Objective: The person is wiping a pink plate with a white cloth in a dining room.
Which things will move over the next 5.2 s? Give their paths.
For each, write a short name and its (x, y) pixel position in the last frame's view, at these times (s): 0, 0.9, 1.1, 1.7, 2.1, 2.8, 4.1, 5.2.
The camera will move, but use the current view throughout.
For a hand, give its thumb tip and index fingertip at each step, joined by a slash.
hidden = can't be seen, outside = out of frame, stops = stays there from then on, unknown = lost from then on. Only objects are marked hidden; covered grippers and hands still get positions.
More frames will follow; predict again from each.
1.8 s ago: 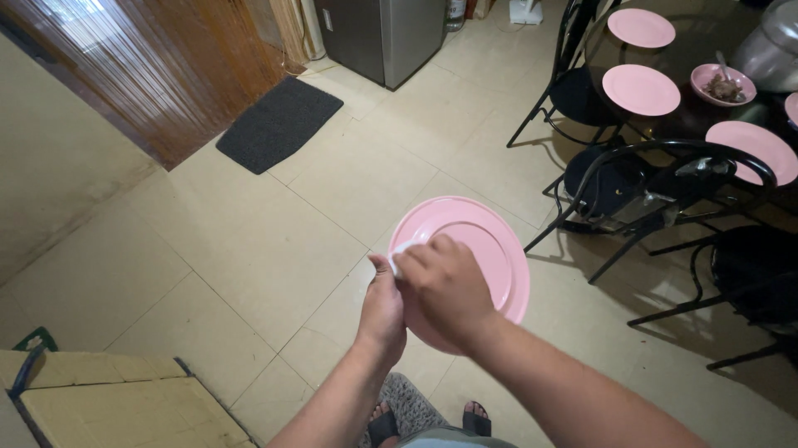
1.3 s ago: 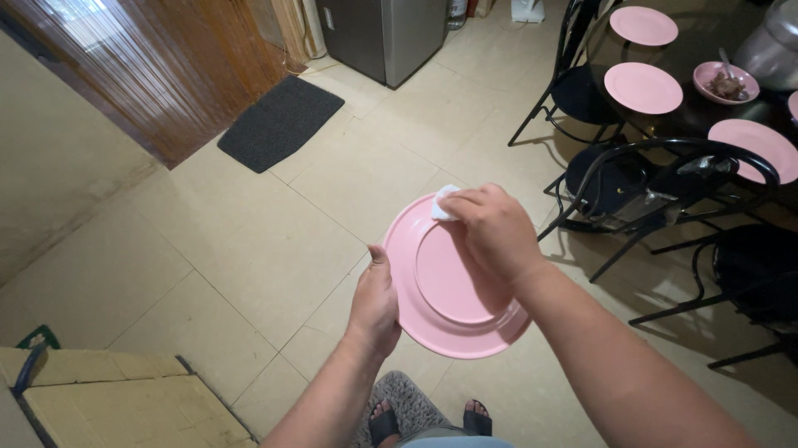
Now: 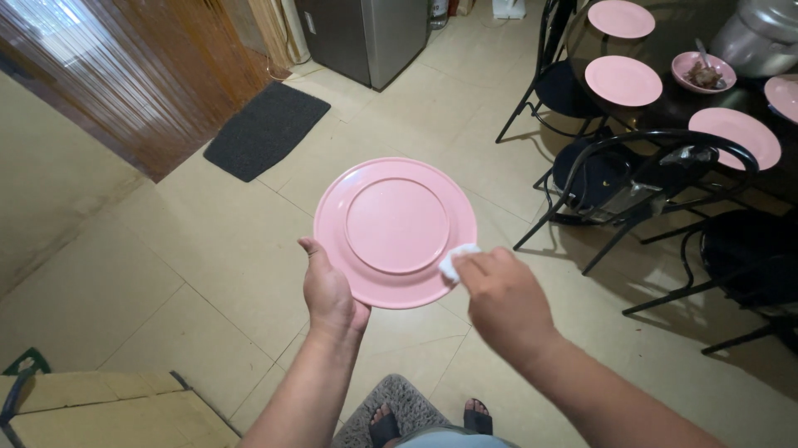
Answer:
pink plate: (395, 231) (450, 254) (449, 257) (420, 239) (405, 246) (394, 255) (499, 154) (423, 25)
white cloth: (456, 260) (431, 213) (416, 244) (454, 259) (432, 236) (382, 234) (527, 172) (491, 21)
left hand: (302, 239)/(344, 221) (356, 243)/(402, 233) (355, 244)/(400, 233) (323, 238)/(370, 223) (314, 243)/(361, 229) (305, 241)/(351, 231) (425, 142)/(457, 139) (360, 6)/(393, 27)
right hand: (476, 279)/(454, 264) (424, 237)/(430, 218) (413, 271)/(413, 247) (468, 273)/(452, 264) (428, 262)/(427, 242) (381, 257)/(378, 235) (543, 191)/(526, 171) (492, 19)/(485, 14)

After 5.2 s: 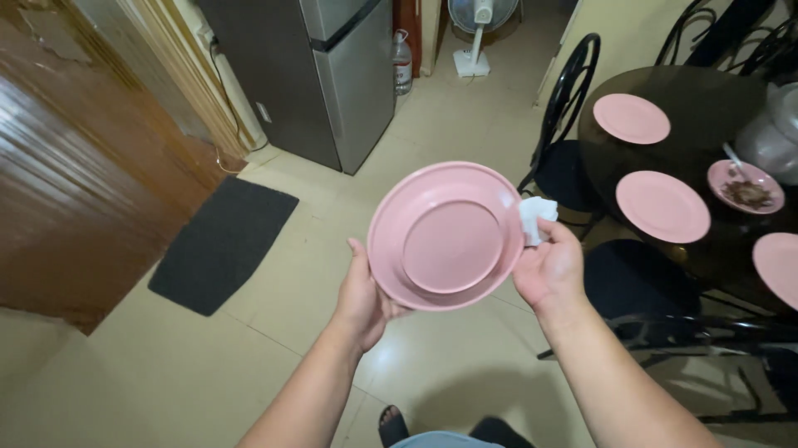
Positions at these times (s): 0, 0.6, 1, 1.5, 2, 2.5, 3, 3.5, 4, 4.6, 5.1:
pink plate: (446, 235) (415, 145) (445, 68) (494, 5) outside outside outside outside outside outside outside
white cloth: (537, 219) (488, 129) (504, 54) (560, 13) outside outside outside (755, 0) outside outside outside
left hand: (359, 235)/(404, 237) (360, 119)/(373, 98) (396, 34)/(401, 26) outside outside outside outside outside outside outside outside
right hand: (540, 220)/(525, 205) (492, 128)/(483, 125) (499, 53)/(483, 60) (556, 11)/(546, 18) outside outside outside outside outside outside outside

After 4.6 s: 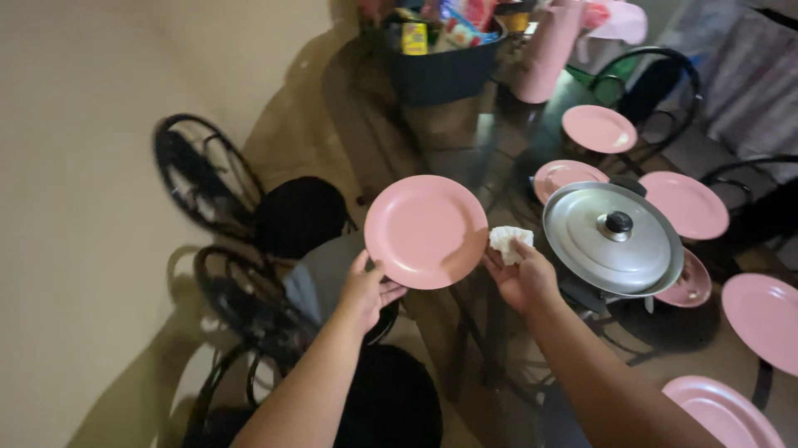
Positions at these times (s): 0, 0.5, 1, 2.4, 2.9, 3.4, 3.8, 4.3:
pink plate: (426, 231) (425, 210) (416, 197) (402, 181) stops
white cloth: (510, 243) (495, 229) (474, 213) (456, 196) (489, 210) (561, 260) (688, 394) outside
left hand: (383, 260)/(376, 249) (390, 233)/(384, 221) (386, 217)/(379, 212) (374, 200)/(366, 195) (312, 194)/(342, 190) (319, 195)/(364, 188) (361, 242)/(414, 237) (587, 438)/outside
right hand: (517, 240)/(502, 233) (501, 226)/(492, 220) (478, 208)/(469, 206) (461, 194)/(454, 192) (493, 208)/(487, 199) (565, 263)/(588, 246) (697, 404)/(739, 391) outside

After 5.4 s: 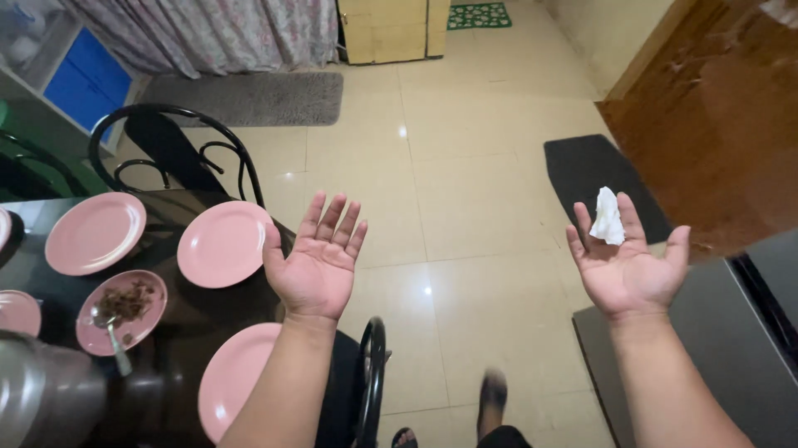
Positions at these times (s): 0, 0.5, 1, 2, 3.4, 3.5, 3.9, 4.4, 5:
white cloth: (607, 217) (565, 76) outside outside outside outside outside outside outside
left hand: (266, 223)/(325, 193) (313, 124)/(345, 101) (219, 64)/(247, 47) outside outside outside outside outside outside
right hand: (691, 227)/(620, 194) (625, 62)/(571, 56) outside outside outside outside outside outside outside

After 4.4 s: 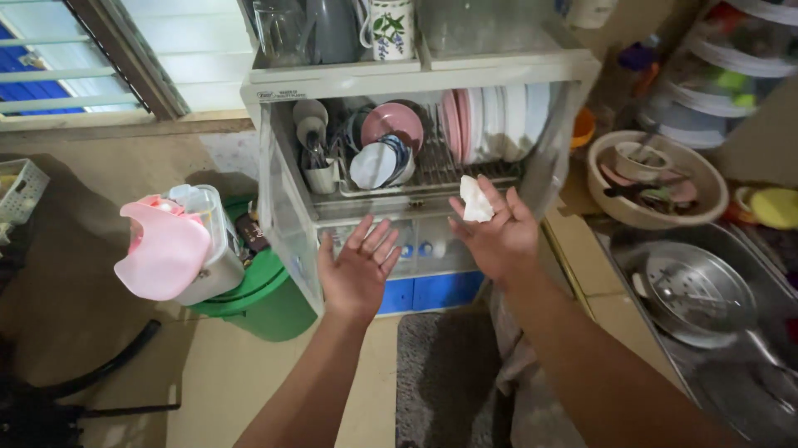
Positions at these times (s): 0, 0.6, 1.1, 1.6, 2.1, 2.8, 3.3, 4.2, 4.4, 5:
white cloth: (475, 199) (509, 176) (464, 153) (468, 144) (471, 135) (464, 200) (429, 196) outside outside outside
pink plate: (450, 124) (450, 124) (450, 124) (448, 126) (455, 127) (422, 164) (381, 245) outside outside outside
left hand: (325, 234)/(371, 217) (378, 188)/(408, 180) (354, 185)/(387, 171) (348, 176)/(383, 165) (359, 171)/(388, 163) (404, 182)/(400, 177) (321, 273)/(341, 257) outside outside outside
right hand: (512, 190)/(479, 180) (527, 157)/(513, 161) (469, 138)/(463, 133) (445, 139)/(452, 134) (463, 134)/(467, 130) (452, 202)/(445, 190) (424, 199)/(412, 181) outside outside outside

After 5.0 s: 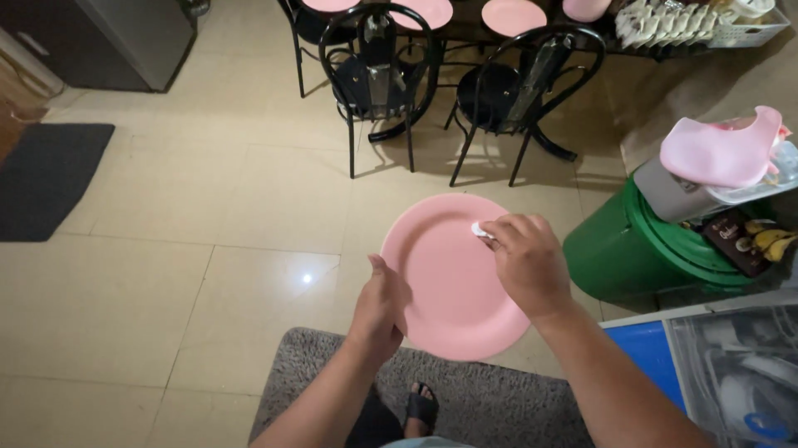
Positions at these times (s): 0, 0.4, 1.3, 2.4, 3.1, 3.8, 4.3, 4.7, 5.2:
white cloth: (483, 230) (454, 296) (423, 307) (439, 330) (496, 236) (494, 239) (452, 286) (434, 302) (392, 285)
pink plate: (458, 276) (446, 253) (457, 270) (416, 263) (419, 248) (408, 249) (410, 252) (409, 259) (395, 252)
left hand: (372, 258)/(412, 262) (354, 243)/(397, 242) (358, 255)/(404, 257) (308, 266)/(359, 248) (307, 258)/(362, 232) (299, 267)/(351, 240) (311, 268)/(355, 244) (306, 279)/(356, 250) (299, 272)/(346, 243)
right hand: (493, 241)/(484, 228) (464, 300)/(457, 291) (432, 312)/(424, 298) (463, 327)/(451, 314) (509, 247)/(499, 236) (506, 254)/(498, 239) (456, 294)/(455, 283) (450, 320)/(441, 302) (401, 295)/(396, 285)

